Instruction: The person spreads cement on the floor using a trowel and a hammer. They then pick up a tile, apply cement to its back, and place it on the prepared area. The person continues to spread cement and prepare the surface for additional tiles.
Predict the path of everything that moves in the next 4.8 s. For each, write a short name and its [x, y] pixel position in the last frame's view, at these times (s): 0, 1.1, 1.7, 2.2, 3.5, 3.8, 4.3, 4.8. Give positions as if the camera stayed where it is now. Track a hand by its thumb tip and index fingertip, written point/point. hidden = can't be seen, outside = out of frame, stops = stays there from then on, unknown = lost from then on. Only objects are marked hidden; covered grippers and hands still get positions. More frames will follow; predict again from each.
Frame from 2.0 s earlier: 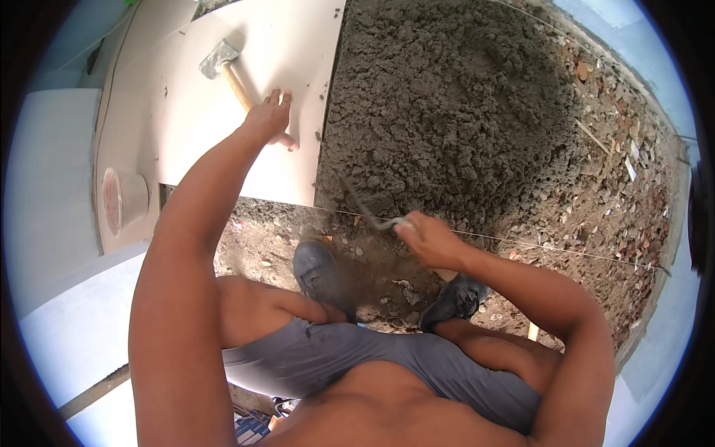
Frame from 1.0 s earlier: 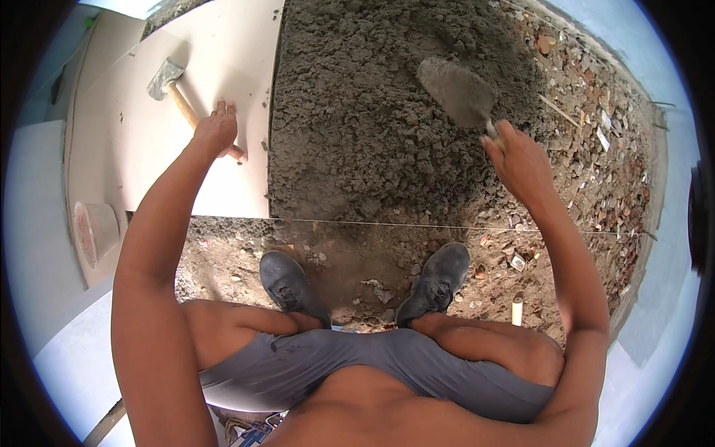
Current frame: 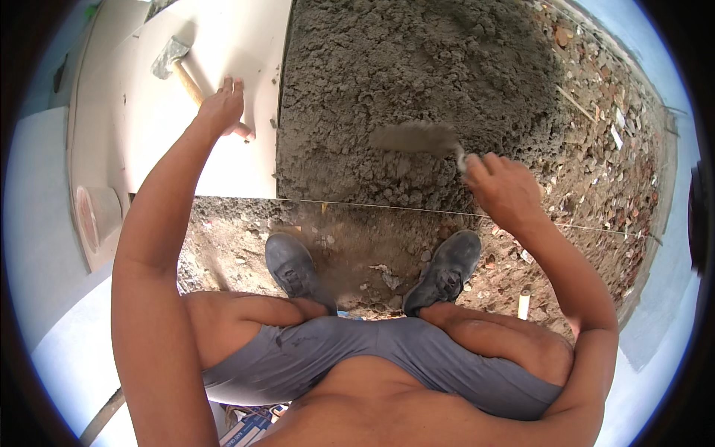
steel trowel with wooden handle: [438, 140] [489, 179] [521, 125] [528, 165] [552, 181] [562, 74] [510, 71] [547, 155]
right hand: [472, 181]/[475, 165] [509, 203]/[520, 199] [537, 139]/[539, 142] [546, 197]/[554, 203] [570, 201]/[575, 198] [573, 99]/[577, 110] [521, 80]/[530, 98] [563, 179]/[572, 192]

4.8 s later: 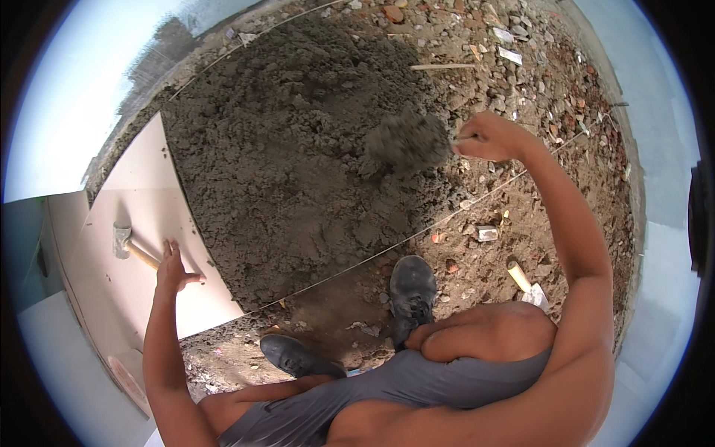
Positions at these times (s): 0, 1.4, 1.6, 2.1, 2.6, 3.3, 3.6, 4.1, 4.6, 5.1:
steel trowel with wooden handle: [430, 142] [400, 138] [419, 144] [493, 179] [488, 192] [426, 233] [379, 251] [340, 161] [333, 223] [274, 217]
right hand: [460, 151]/[480, 154] [415, 136]/[436, 142] [437, 147]/[462, 153] [517, 182]/[520, 206] [512, 202]/[524, 206] [450, 226]/[465, 252] [400, 243]/[418, 263] [366, 174]/[383, 167] [361, 228]/[373, 212] [293, 210]/[307, 212]

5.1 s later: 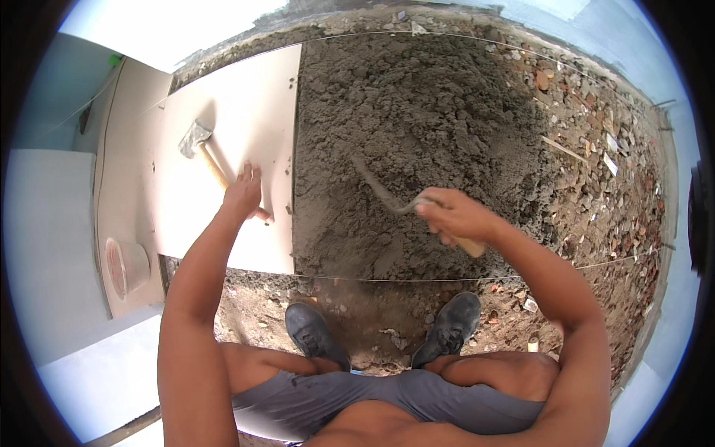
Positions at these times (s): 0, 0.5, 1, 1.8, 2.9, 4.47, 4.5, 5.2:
steel trowel with wooden handle: [393, 203] [399, 185] [445, 147] [498, 192] [390, 133] [375, 47] [379, 39] [357, 51]
right hand: [419, 207]/[422, 215] [410, 185]/[408, 192] [461, 159]/[457, 167] [515, 200]/[512, 209] [406, 134]/[410, 149] [385, 69]/[393, 62] [384, 64]/[392, 56] [359, 48]/[369, 59]

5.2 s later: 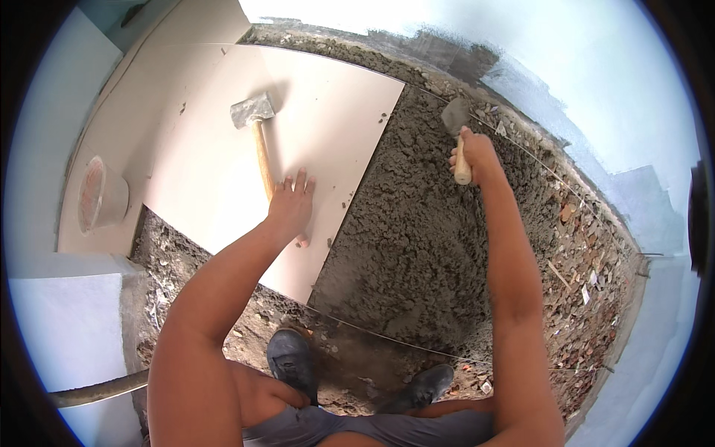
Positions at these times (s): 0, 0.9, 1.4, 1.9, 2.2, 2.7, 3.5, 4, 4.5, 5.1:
steel trowel with wooden handle: [457, 126] [435, 168] [516, 179] [501, 187] [457, 187] [460, 198] [403, 248] [392, 323] [486, 275] [633, 305]
left hand: [298, 243]/[309, 178] [309, 217]/[324, 183] [302, 243]/[313, 174] [294, 242]/[306, 175] stops
right hand: [463, 126]/[460, 138] [457, 177]/[462, 171] [525, 201]/[535, 198] [508, 204]/[515, 203] [477, 217]/[480, 210] [477, 219]/[480, 215] [425, 255]/[431, 263] [415, 337]/[427, 330] [494, 301]/[499, 294] [606, 288]/[607, 295]

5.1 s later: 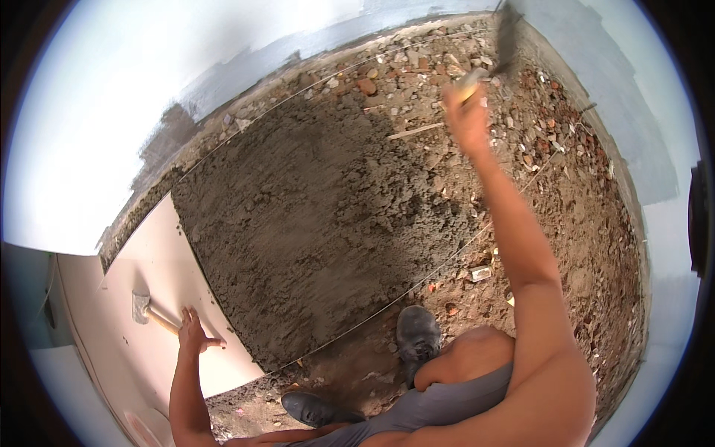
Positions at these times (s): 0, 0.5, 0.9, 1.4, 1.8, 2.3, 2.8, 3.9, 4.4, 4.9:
steel trowel with wooden handle: [497, 56] [553, 56] [532, 98] [507, 142] [597, 186] hidden outside outside hidden hidden
right hand: [445, 88]/[463, 88] [524, 88]/[530, 92] [508, 130]/[510, 140] [499, 162]/[502, 173] [598, 256]/[571, 286] unknown

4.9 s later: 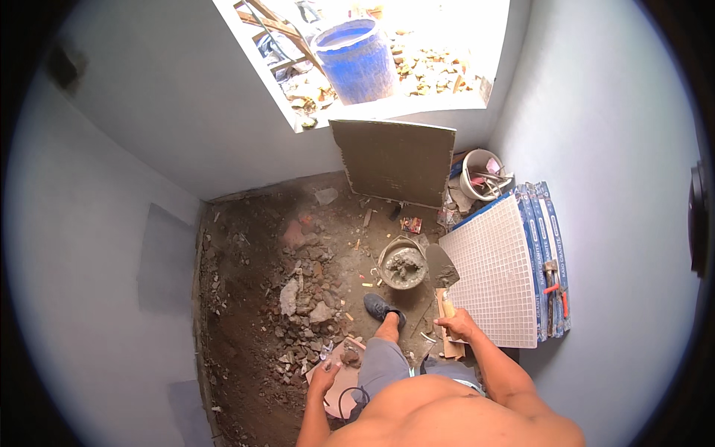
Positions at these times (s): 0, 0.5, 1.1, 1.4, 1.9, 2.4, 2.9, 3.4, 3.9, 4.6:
steel trowel with wooden handle: [444, 277] [471, 214] [458, 251] [455, 201] [462, 207] [441, 220] [482, 144] [473, 131] [475, 158] [474, 169]
large cream tile with cement-coated back: [394, 163] [394, 163] [394, 163] [394, 163] [394, 163] [394, 163] [395, 164] [391, 164] [388, 183] [387, 196]
small clear plastic cup: hidden hidden hidden hidden [338, 118] [314, 120] [315, 112] stops
left hand: [341, 364]/[329, 362] [296, 306]/[288, 308] [291, 244]/[283, 248] [305, 166]/[294, 164] [346, 124]/[334, 114] [322, 124]/[311, 118] [331, 130]/[326, 131] [326, 133]/[318, 137] [316, 152]/[309, 156] [316, 170]/[302, 179]
right hand: [438, 322]/[444, 323] [456, 251]/[461, 252] [445, 277]/[449, 279] [444, 227]/[449, 229] [441, 233]/[447, 235] [412, 238]/[415, 242] [460, 158]/[465, 167] [460, 146]/[468, 154] [456, 170]/[460, 181] [453, 178]/[454, 186]

